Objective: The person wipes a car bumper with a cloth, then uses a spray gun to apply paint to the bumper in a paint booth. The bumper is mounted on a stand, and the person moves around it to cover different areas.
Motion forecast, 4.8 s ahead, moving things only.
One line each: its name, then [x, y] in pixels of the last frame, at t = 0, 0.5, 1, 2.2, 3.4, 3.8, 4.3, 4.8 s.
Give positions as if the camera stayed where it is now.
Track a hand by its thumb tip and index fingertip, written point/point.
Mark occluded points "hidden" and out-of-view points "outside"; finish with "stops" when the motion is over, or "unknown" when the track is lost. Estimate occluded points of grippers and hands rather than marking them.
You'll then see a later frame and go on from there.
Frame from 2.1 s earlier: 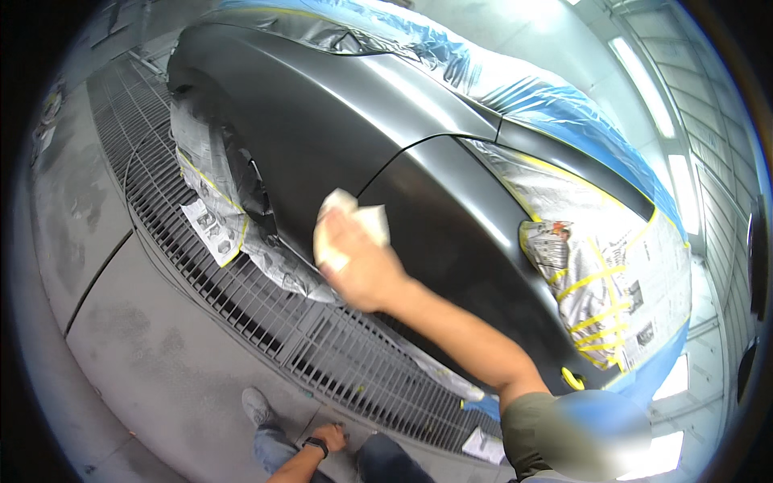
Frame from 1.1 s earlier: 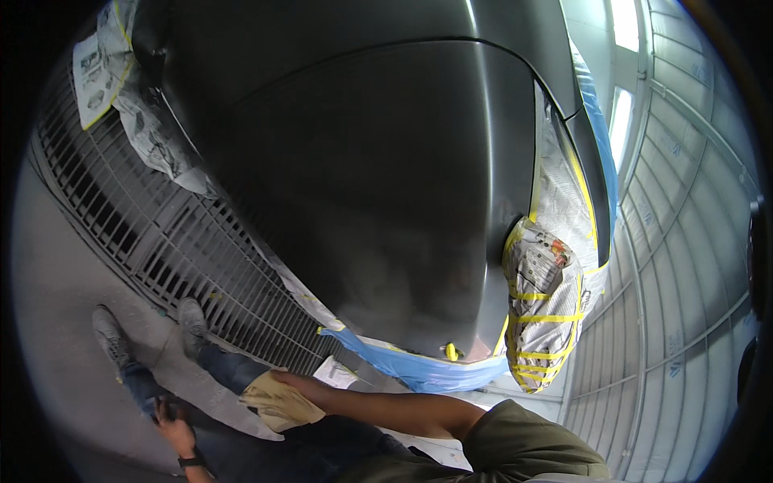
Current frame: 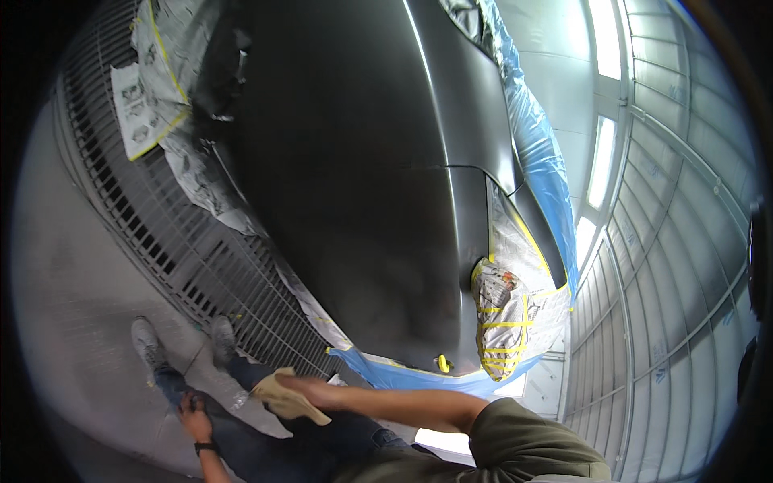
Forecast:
yellow wiping cloth: [286, 397] [435, 142] outside hidden hidden hidden hidden hidden
left hand: [200, 401]/[193, 393] [175, 411]/[172, 408] [146, 398]/[147, 394] unknown
right hand: [277, 374]/[270, 391] [416, 194]/[406, 134] outside unknown

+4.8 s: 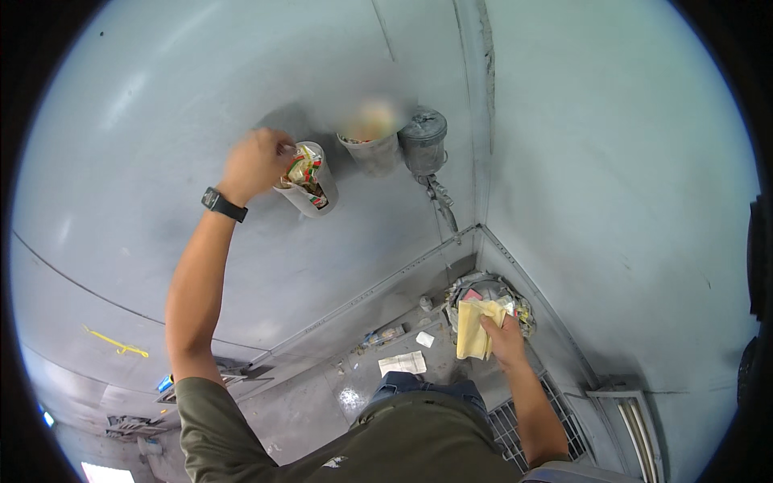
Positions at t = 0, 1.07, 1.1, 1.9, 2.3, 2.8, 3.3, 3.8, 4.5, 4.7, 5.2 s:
yellow wiping cloth: [478, 328] [442, 340] [445, 343] [500, 411] [522, 364] [488, 352] hidden hidden hidden hidden hidden
printed plastic packet: [508, 308] [508, 308] [508, 308] [505, 310] [506, 327] [491, 340] [480, 343] [483, 357] [486, 317] [495, 331] [500, 338]
left hand: [290, 150]/[283, 144] [291, 156]/[292, 152] [287, 153]/[289, 144] [503, 328]/[496, 298] [496, 341]/[504, 309] [484, 358]/[499, 328] [476, 354]/[482, 338] [481, 354]/[486, 350] [450, 302]/[445, 282] [446, 244]/[428, 228] [423, 181]/[432, 192]
right hand: [484, 318]/[478, 314] [451, 338]/[444, 336] [455, 340]/[449, 338] [504, 407]/[507, 404] [527, 367]/[531, 362] [494, 355]/[490, 352] [487, 349]/[488, 350] [491, 353]/[499, 345] [485, 323]/[497, 316] [491, 342]/[501, 337] [480, 335]/[489, 330]

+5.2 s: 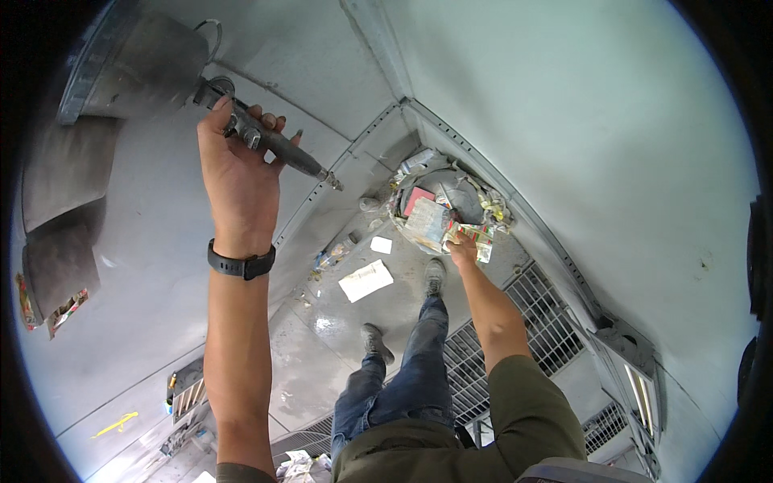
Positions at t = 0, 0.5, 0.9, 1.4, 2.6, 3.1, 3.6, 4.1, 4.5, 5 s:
printed plastic packet: [471, 242] [454, 187] [454, 187] hidden hidden hidden hidden hidden hidden hidden
spray gun with paint cup: [208, 94] [244, 137] [316, 344] [248, 420] [256, 480] [232, 472] [226, 469] [244, 459] stops
gray air hose: hidden hidden hidden [324, 438] [324, 438] [324, 438] [324, 438] [324, 438] [269, 433] [253, 452]
left hand: [213, 109]/[251, 112] [257, 173]/[304, 168] [338, 381]/[348, 364] [282, 439]/[286, 430] [259, 481]/[260, 477] [237, 475]/[237, 471] [226, 470]/[225, 467] [237, 459]/[235, 455] stops
right hand: [444, 241]/[455, 230] [449, 237]/[451, 222] [447, 310]/[456, 302] [366, 336]/[375, 324] [237, 433]/[239, 429] [228, 418]/[230, 415] [224, 449]/[224, 445] [244, 436]/[244, 432] [260, 438]/[258, 434] [245, 452]/[244, 450]

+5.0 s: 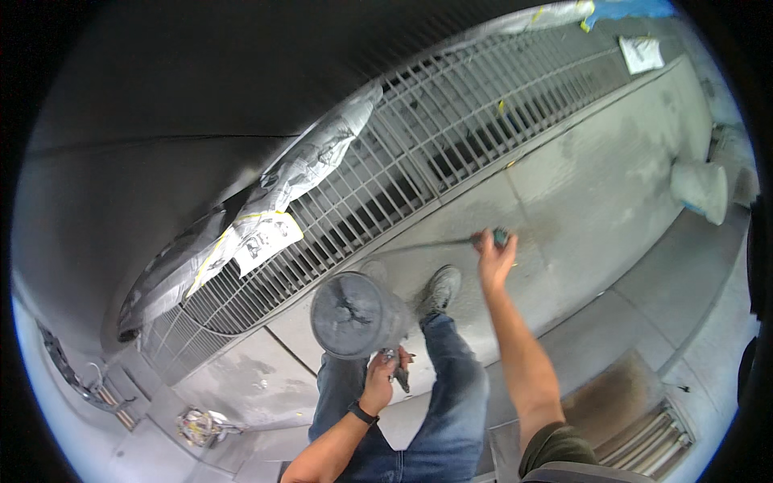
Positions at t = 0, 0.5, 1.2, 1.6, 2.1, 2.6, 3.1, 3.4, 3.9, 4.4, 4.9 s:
spray gun with paint cup: [374, 334] outside hidden outside [123, 452] [136, 451] [131, 442] [124, 438] [108, 429] [94, 452] outside
gray air hose: [417, 245] outside outside outside [167, 478] [180, 482] [177, 471] [178, 459] [170, 448] [162, 461] [172, 475]
left hand: [392, 360]/[402, 361] outside unknown
right hand: [485, 232]/[492, 232] outside outside outside [136, 454]/[124, 446] [146, 455]/[145, 449] [145, 451]/[141, 443] [135, 443]/[132, 437] [118, 433]/[115, 427] [107, 457]/[94, 446] outside/[120, 479]

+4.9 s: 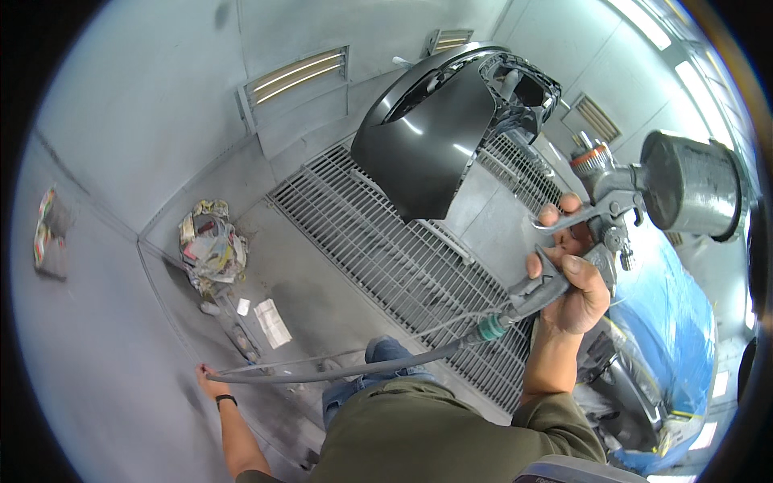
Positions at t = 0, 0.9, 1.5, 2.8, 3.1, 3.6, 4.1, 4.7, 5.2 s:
spray gun with paint cup: [628, 187] outside [439, 20] [502, 19] [497, 24] [492, 40] [495, 61] [492, 67] [501, 47]
gray air hose: [344, 372] [255, 112] [339, 48] [429, 48] [441, 51] [442, 60] [452, 70] [452, 74] [447, 60]
left hand: [203, 366]/[200, 363] [260, 111]/[264, 117] [380, 47]/[378, 55] [440, 80]/[434, 84] [440, 76]/[435, 78] [429, 86]/[427, 86] stops
right hand: [574, 264]/[581, 191] [427, 10]/[442, 1] [413, 26]/[451, 36] [485, 20]/[500, 23] [486, 26]/[502, 25] [483, 42]/[496, 43] [487, 60]/[498, 64] [486, 66]/[495, 71] [491, 46]/[504, 49]

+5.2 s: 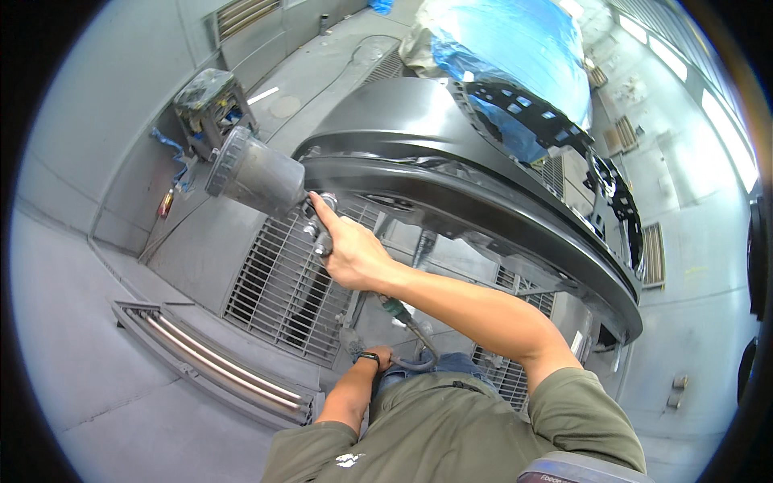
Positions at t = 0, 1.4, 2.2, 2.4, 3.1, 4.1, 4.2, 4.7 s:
spray gun with paint cup: [304, 205] [638, 369] [604, 297] [512, 230] [628, 277] [640, 374] [641, 375] [630, 356]
gray air hose: [429, 360] [546, 404] [522, 403] [479, 365] [542, 400] [572, 394] stops
left hand: [393, 363]/[389, 360] [478, 371]/[470, 364] [451, 367]/[444, 357] [439, 361]/[433, 354] [467, 364]/[461, 354] [525, 353]/[515, 343] stops
right hand: [330, 252]/[319, 195] [620, 380]/[624, 373] [595, 336]/[606, 293] [519, 283]/[536, 214] [621, 315]/[625, 278] [631, 381]/[633, 375] [633, 383]/[636, 376] [625, 373]/[624, 362]

